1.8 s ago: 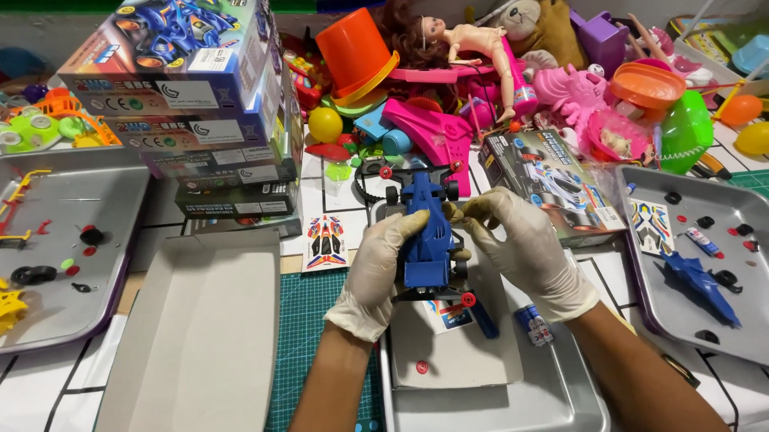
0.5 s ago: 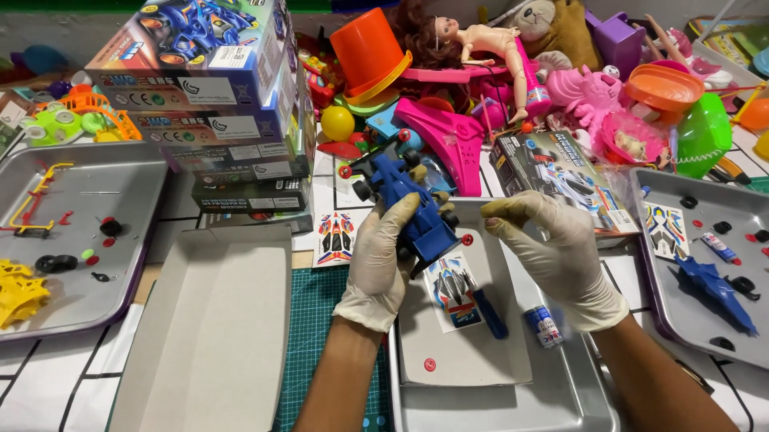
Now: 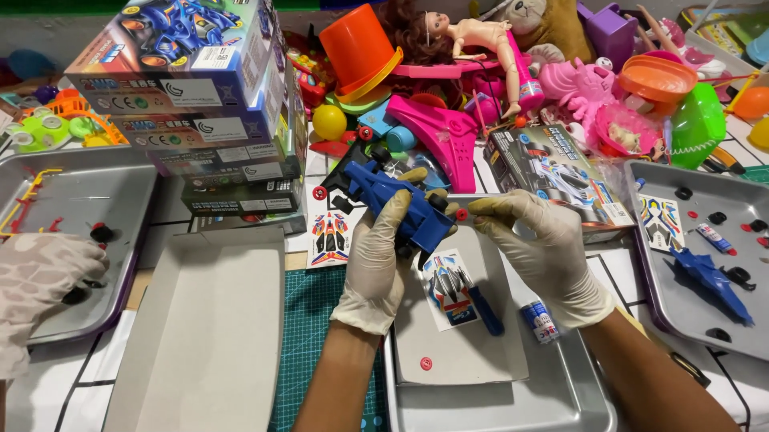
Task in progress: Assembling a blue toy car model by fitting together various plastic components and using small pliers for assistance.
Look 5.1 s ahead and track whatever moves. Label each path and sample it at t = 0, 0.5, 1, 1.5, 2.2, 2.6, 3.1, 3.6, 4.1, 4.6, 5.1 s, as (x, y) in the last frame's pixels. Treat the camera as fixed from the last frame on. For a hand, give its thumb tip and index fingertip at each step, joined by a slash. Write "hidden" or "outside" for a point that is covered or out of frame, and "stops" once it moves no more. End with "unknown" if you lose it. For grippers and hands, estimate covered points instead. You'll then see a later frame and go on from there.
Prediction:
blue toy car: (394, 204) (385, 202) (369, 198) (367, 198) (372, 199) (374, 200) (377, 202) (386, 204) (393, 208) stops
left hand: (416, 181)/(411, 176) (406, 182)/(398, 174) (380, 176)/(368, 174) (383, 186)/(370, 182) (388, 179)/(372, 181) (391, 176)/(373, 182) (399, 182)/(379, 189) (400, 184)/(392, 191) (410, 184)/(404, 191) stops
right hand: (468, 214)/(469, 211) (479, 210)/(479, 205) (451, 279)/(454, 273) (454, 261)/(459, 258) (444, 278)/(444, 272) (449, 267)/(443, 260) (451, 257)/(442, 246) (459, 236)/(457, 219) (458, 225)/(463, 211) (460, 226)/(464, 216) (460, 227)/(460, 220)

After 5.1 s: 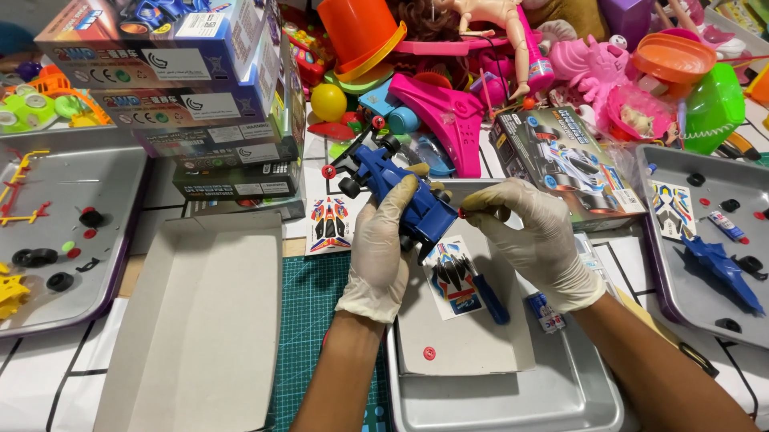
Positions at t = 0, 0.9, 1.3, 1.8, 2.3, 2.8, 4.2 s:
left hand: (418, 163)/(409, 173) (419, 164)/(411, 171) (422, 164)/(413, 170) (423, 170)/(412, 172) (424, 176)/(413, 174) (421, 179)/(412, 175) (431, 182)/(423, 170)

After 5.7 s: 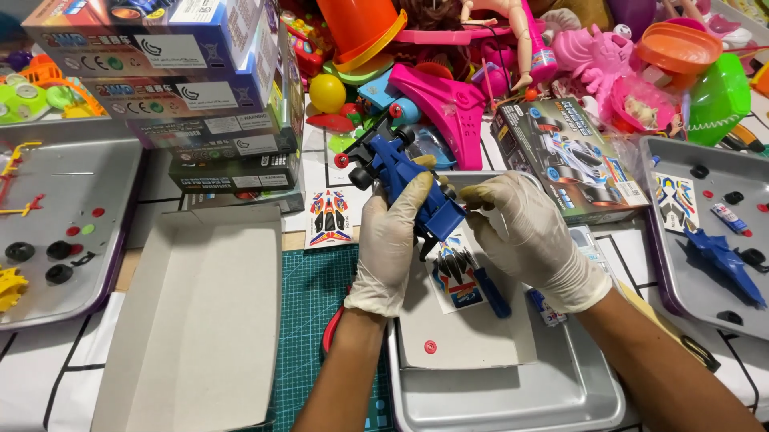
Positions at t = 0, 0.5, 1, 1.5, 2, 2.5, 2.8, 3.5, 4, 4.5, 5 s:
blue toy car: (408, 186) (406, 184) (416, 188) (413, 186) (413, 186) (417, 193) (397, 186) (357, 177) (355, 177) (374, 177) (368, 180)
blue-handled screwdriver: (490, 290) (490, 290) (490, 290) (490, 290) (490, 290) (490, 290) (490, 290) (474, 278) (461, 251) stops
left hand: (431, 172)/(426, 158) (422, 173)/(417, 163) (439, 177)/(430, 158) (441, 173)/(426, 158) (432, 176)/(423, 157) (447, 179)/(434, 158) (411, 175)/(405, 163) (346, 139)/(345, 140) (363, 178)/(352, 180) (382, 161)/(381, 157) (361, 164)/(369, 158)
right hand: (464, 210)/(471, 199) (464, 208)/(467, 201) (469, 205)/(468, 192) (466, 211)/(466, 192) (465, 207)/(463, 198) (469, 203)/(464, 187) (479, 199)/(492, 163) (471, 310)/(476, 269) (455, 242)/(454, 225) (435, 345)/(431, 338) (433, 347)/(418, 343)

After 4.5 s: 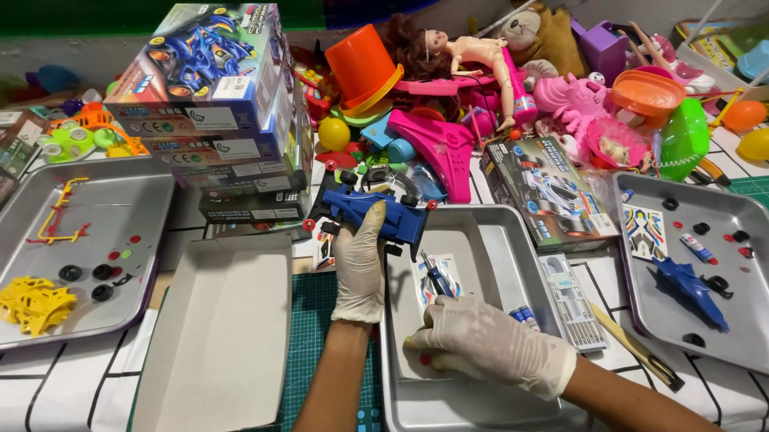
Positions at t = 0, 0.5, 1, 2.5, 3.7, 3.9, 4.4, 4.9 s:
blue toy car: (374, 215) (369, 216) (363, 211) (408, 222) (408, 222) (404, 221) (386, 214) (385, 217)
small red roller wheel: (425, 359) (423, 362) hidden (445, 272) (445, 272) (443, 270) (430, 262) (429, 263)
left hand: (380, 203)/(380, 197) (362, 204)/(370, 197) (369, 203)/(364, 188) (433, 208)/(414, 204) (424, 217)/(409, 219) (422, 212)/(410, 219) (406, 215)/(392, 228) (404, 216)/(391, 230)
right hand: (426, 360)/(422, 354) (425, 362)/(412, 359) (432, 323)/(420, 326) (445, 267)/(442, 265) (443, 275)/(440, 262) (458, 266)/(457, 257) (474, 290)/(478, 277) (467, 293)/(463, 282)

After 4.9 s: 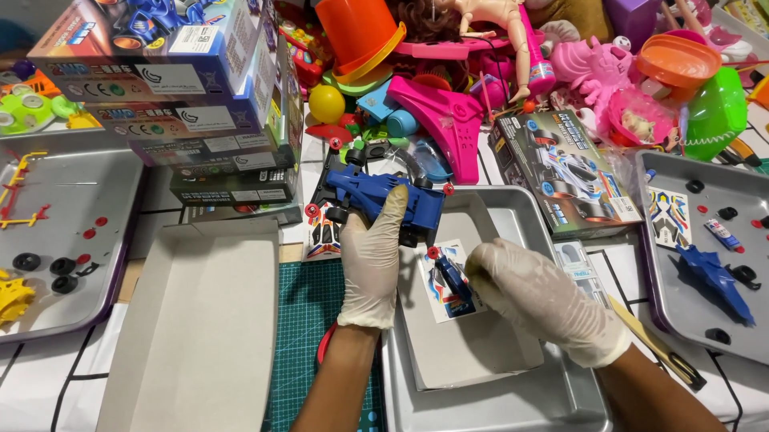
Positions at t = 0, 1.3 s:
left hand: (405, 199)/(390, 214) (420, 195)/(393, 197)
right hand: (473, 284)/(469, 271) (451, 242)/(447, 240)

